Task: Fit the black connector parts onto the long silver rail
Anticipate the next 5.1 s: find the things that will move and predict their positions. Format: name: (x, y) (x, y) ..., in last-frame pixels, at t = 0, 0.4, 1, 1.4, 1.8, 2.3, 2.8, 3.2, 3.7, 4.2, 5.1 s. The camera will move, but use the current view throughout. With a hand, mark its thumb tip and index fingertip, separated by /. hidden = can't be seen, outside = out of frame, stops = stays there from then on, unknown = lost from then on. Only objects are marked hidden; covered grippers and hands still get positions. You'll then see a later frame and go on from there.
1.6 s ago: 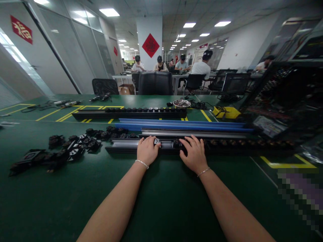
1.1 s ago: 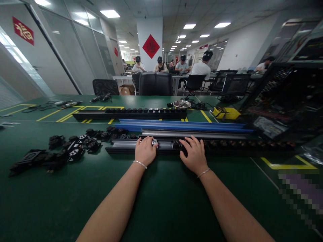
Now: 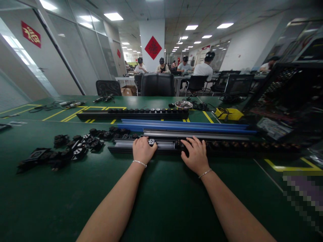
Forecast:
black socket connector: (151, 142) (144, 141) (140, 141) (136, 141) (133, 141) (129, 141) (123, 141) (120, 141) (115, 141) (111, 141) (101, 144)
left hand: (154, 143)/(149, 139) (148, 143)/(143, 139) (143, 142)/(139, 139) (139, 142)/(136, 139) (136, 142)/(133, 139) (132, 142)/(128, 139) (127, 142)/(123, 139) (123, 141)/(120, 139) (119, 141)/(116, 139) (115, 141)/(111, 138) (107, 144)/(101, 142)

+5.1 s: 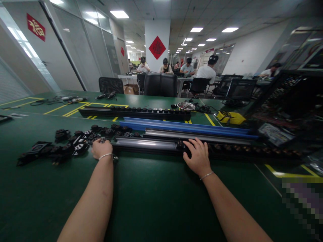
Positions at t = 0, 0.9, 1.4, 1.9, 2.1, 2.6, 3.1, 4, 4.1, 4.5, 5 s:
black socket connector: (103, 141) (99, 141) (99, 147) stops
black socket connector: (180, 146) (180, 146) (176, 144) (175, 144) (175, 144) (175, 144) (171, 144) (167, 143) (167, 143) (167, 143) (163, 143)
left hand: (108, 141)/(103, 139) (103, 143)/(98, 138) (136, 137)/(137, 132) (156, 147)/(158, 143) (157, 147)/(158, 144) (157, 147)/(158, 145) (157, 148)/(158, 145) (165, 156)/(173, 144) (165, 156)/(173, 145) (165, 155)/(172, 145) (165, 156)/(169, 144)
right hand: (186, 152)/(184, 143) (186, 152)/(184, 144) (182, 154)/(179, 148) (180, 155)/(178, 149) (179, 156)/(177, 148) (179, 156)/(177, 148) (175, 159)/(172, 148) (176, 157)/(172, 149) (178, 156)/(173, 149) stops

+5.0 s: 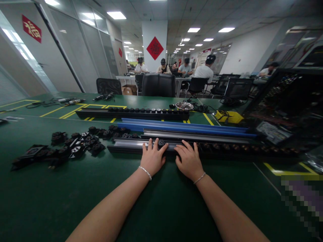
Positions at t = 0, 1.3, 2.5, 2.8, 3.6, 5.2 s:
black socket connector: (161, 143) (148, 141) (131, 141) (127, 140) (119, 141) (106, 141)
left hand: (164, 157)/(168, 144) (153, 146)/(154, 143) (136, 144)/(137, 142) (132, 143)/(133, 142) (124, 142)/(126, 141) (111, 140)/(115, 139)

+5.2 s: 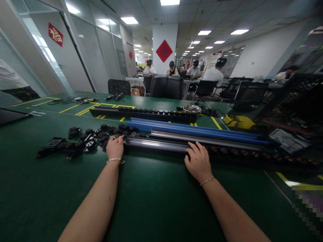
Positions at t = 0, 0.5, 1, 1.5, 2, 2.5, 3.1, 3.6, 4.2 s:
black socket connector: (117, 138) (104, 146) (90, 154) (87, 156) stops
black socket connector: hidden hidden hidden hidden hidden hidden (189, 149) (185, 148) (177, 145)
right hand: (187, 155)/(185, 152) (188, 155)/(186, 152) (189, 155)/(186, 149) (190, 154)/(188, 147) (189, 154)/(187, 148) (189, 154)/(187, 148) (190, 154)/(189, 145) (186, 154)/(183, 145) (183, 158)/(176, 147)

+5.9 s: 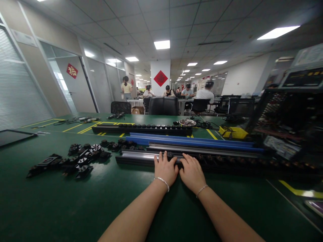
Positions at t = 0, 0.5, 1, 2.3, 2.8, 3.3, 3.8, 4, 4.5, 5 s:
black socket connector: (171, 156) (170, 156) (171, 157) (172, 156) (166, 155) (160, 154) (158, 154) (156, 153) (152, 153) (147, 153)
left hand: (177, 166)/(177, 158) (177, 166)/(176, 157) (178, 167)/(176, 157) (178, 162)/(176, 155) (172, 159)/(172, 155) (165, 160)/(166, 155) (162, 159)/(163, 155) (161, 158)/(162, 155) (156, 157)/(158, 155) (152, 156)/(154, 154)

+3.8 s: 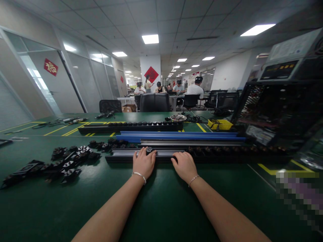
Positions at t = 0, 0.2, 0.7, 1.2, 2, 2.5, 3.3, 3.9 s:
black socket connector: (149, 150) (148, 150) (143, 150) (139, 151) (135, 149) (133, 149) (126, 149) (120, 149)
left hand: (154, 154)/(155, 150) (152, 154)/(154, 151) (148, 154)/(149, 151) (143, 153)/(145, 151) (139, 152)/(142, 151) (137, 152)/(140, 151) (130, 151)/(133, 150) (123, 151)/(125, 150)

